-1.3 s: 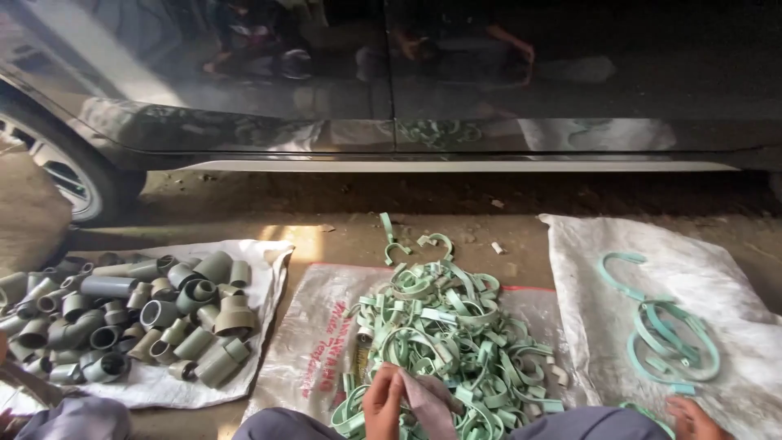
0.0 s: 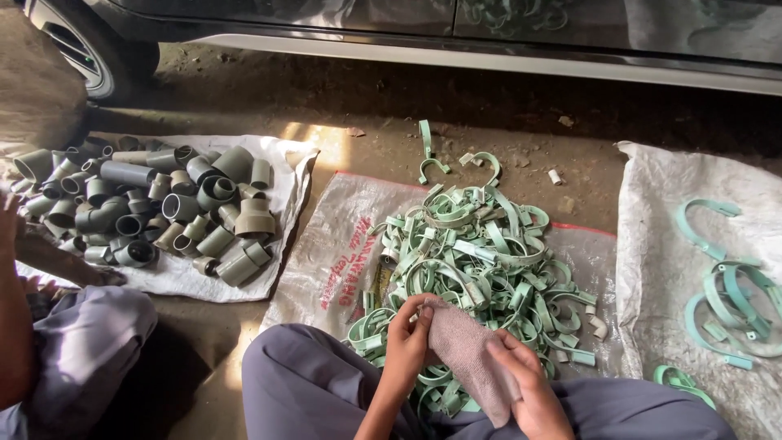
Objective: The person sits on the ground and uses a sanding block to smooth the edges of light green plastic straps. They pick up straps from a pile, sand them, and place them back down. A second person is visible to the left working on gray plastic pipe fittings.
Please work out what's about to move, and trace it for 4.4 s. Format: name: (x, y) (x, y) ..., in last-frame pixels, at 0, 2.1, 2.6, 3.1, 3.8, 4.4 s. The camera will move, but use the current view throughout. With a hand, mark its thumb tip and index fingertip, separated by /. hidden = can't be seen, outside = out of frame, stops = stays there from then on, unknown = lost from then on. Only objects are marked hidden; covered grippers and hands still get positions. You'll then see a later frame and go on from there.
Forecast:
pinkish-brown sanding cloth: (472, 358) (553, 323) (545, 297) (466, 313) (463, 342) (454, 350)
curved light green plastic strap: (445, 270) (445, 270) (442, 262) (434, 275) (427, 299) (417, 307)
left hand: (430, 308)/(440, 305) (448, 291)/(454, 284) (444, 268)/(449, 266) (462, 282)/(462, 279) (448, 312)/(460, 303) (444, 318)/(458, 322)
right hand: (489, 349)/(486, 335) (472, 431)/(465, 419) (490, 269)/(479, 250) (475, 314)/(477, 292) (481, 346)/(481, 335) (470, 357)/(476, 360)

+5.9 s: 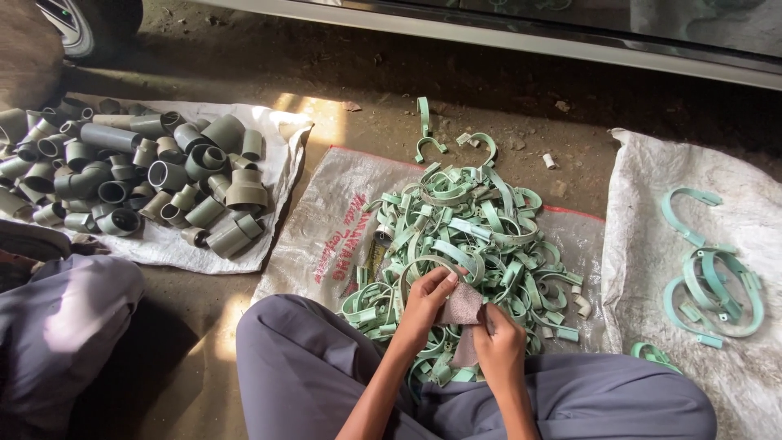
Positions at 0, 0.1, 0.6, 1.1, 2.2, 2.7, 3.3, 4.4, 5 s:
left hand: (458, 275)/(467, 277) (463, 278)/(470, 272) (472, 292)/(475, 275) (466, 288)/(471, 273) (468, 288)/(477, 278) (470, 285)/(480, 270) (471, 284)/(480, 267) (466, 280)/(481, 266) (465, 279)/(478, 272)
right hand: (480, 317)/(481, 327) (482, 317)/(484, 322) (483, 310)/(480, 316) (476, 309)/(479, 310) (474, 311)/(481, 321) (474, 308)/(472, 309) (483, 304)/(483, 305) (479, 304)/(479, 319) (475, 302)/(480, 306)

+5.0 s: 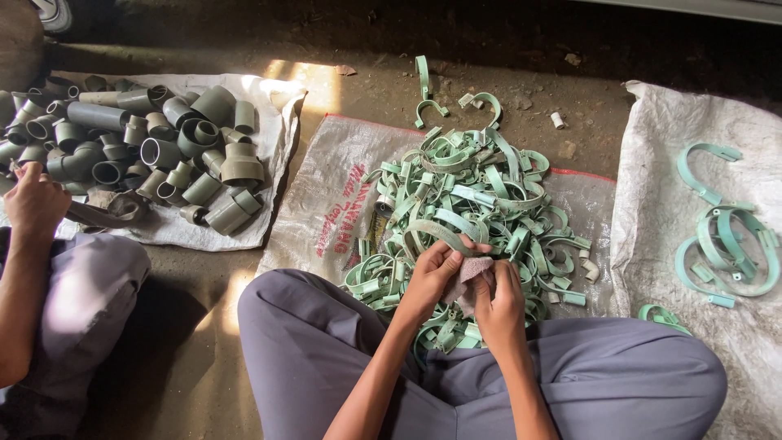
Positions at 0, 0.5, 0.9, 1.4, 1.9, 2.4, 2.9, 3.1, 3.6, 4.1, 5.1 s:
pinkish-brown sanding cloth: (469, 281) (456, 292) (463, 278) (462, 278) (460, 282) (462, 282) (465, 282) (465, 283) (456, 291) (459, 291) (539, 291)
left hand: (466, 248)/(479, 240) (458, 243)/(474, 237) (455, 240)/(470, 236) (457, 242)/(470, 237) (460, 245)/(474, 240) (463, 247)/(480, 242) (458, 247)/(474, 241) (458, 246)/(471, 242) (452, 240)/(467, 238) (460, 241)/(477, 243) (423, 227)/(440, 222)
right hand: (477, 271)/(483, 275) (467, 275)/(474, 292) (476, 269)/(486, 257) (471, 276)/(478, 260) (475, 277)/(471, 273) (474, 283)/(475, 271) (484, 278)/(477, 267) (485, 277)/(478, 268) (474, 288)/(470, 288) (476, 286)/(474, 275) (563, 298)/(566, 281)

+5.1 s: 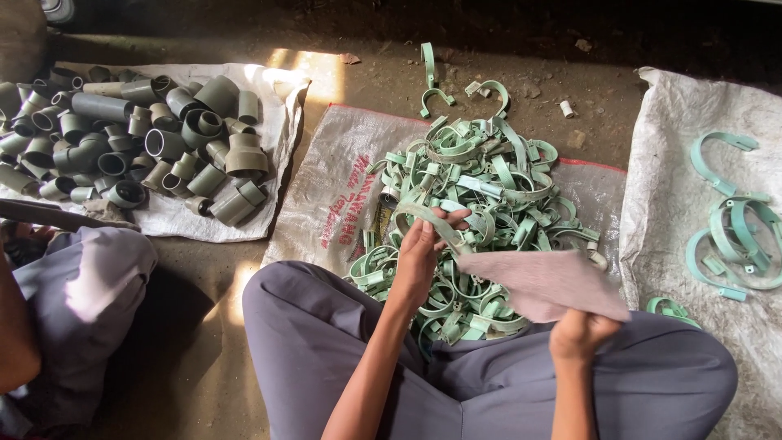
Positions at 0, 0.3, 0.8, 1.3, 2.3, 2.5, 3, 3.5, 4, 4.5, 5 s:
pinkish-brown sanding cloth: (546, 284) (577, 293) (529, 303) (511, 299) (460, 273) (466, 270) (460, 267) stops
curved light green plastic strap: (428, 215) (424, 214) (406, 211) (388, 221) (402, 224) (406, 226) (411, 232) (405, 232) (409, 233) (405, 234) (403, 236)
left hand: (429, 219)/(447, 214) (427, 220)/(444, 216) (417, 218)/(432, 213) (405, 231)/(421, 225) (412, 231)/(425, 225) (422, 235)/(433, 229) (439, 244)/(449, 247) (430, 244)/(439, 243) stops
right hand: (571, 291)/(574, 274) (595, 307)/(591, 281) (543, 330)/(549, 295) (550, 284)/(533, 276) (478, 284)/(480, 275) (472, 283)/(475, 271) (465, 276)/(465, 271) (458, 279)/(459, 280) (456, 277)/(457, 283) (458, 282)/(458, 288) (457, 283)/(458, 292)

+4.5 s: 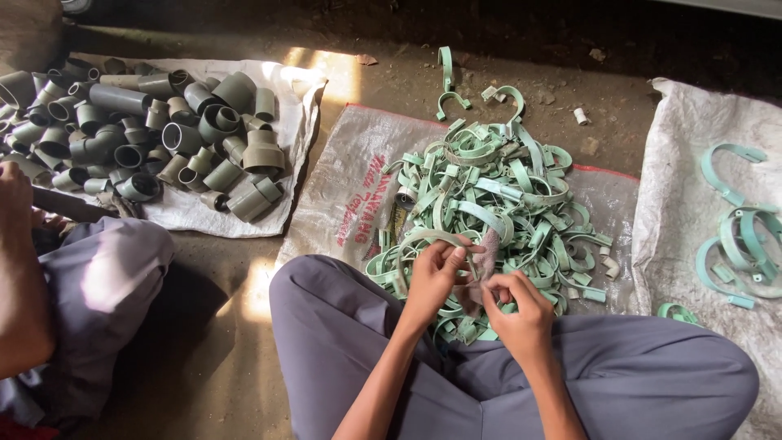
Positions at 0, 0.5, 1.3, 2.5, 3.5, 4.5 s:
pinkish-brown sanding cloth: (481, 269) (485, 270) (495, 273) (487, 276) (490, 275) (495, 284)
left hand: (461, 245)/(468, 245) (464, 247)/(471, 249) (444, 236)/(454, 228) (455, 244)/(465, 238) (469, 248)/(475, 244) (470, 250)/(475, 252)
right hand: (487, 283)/(489, 289) (487, 283)/(489, 292) (524, 284)/(519, 280) (480, 283)/(479, 288) (483, 285)/(482, 290) (489, 288)/(491, 287)

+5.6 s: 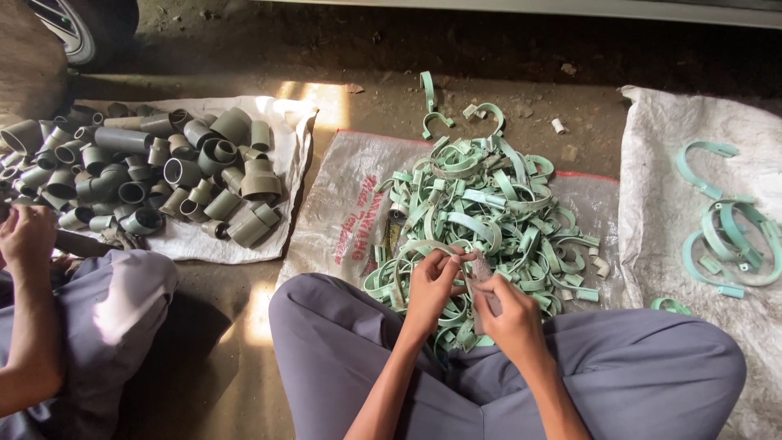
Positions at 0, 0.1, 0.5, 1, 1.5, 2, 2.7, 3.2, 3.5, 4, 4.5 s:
pinkish-brown sanding cloth: (484, 284) (487, 282) (487, 282) (487, 286) (488, 295) (510, 294) (492, 311) (494, 310) (493, 313) (490, 316) (488, 322)
left hand: (460, 252)/(467, 250) (462, 253)/(467, 251) (462, 255)/(466, 253) (461, 252)/(466, 249) (461, 252)/(468, 247) (454, 251)/(463, 244) (461, 257)/(467, 250) (463, 258)/(469, 253) (465, 258)/(471, 255) (462, 255)/(467, 247) (447, 246)/(453, 239)
right hand: (477, 288)/(476, 293) (480, 287)/(481, 290) (484, 288)/(484, 291) (487, 282)/(485, 286) (486, 291)/(483, 293) (508, 282)/(506, 279) (491, 284)/(491, 278) (485, 286)/(490, 284) (484, 283)/(489, 288) (482, 282)/(484, 294) (479, 285)/(481, 298)

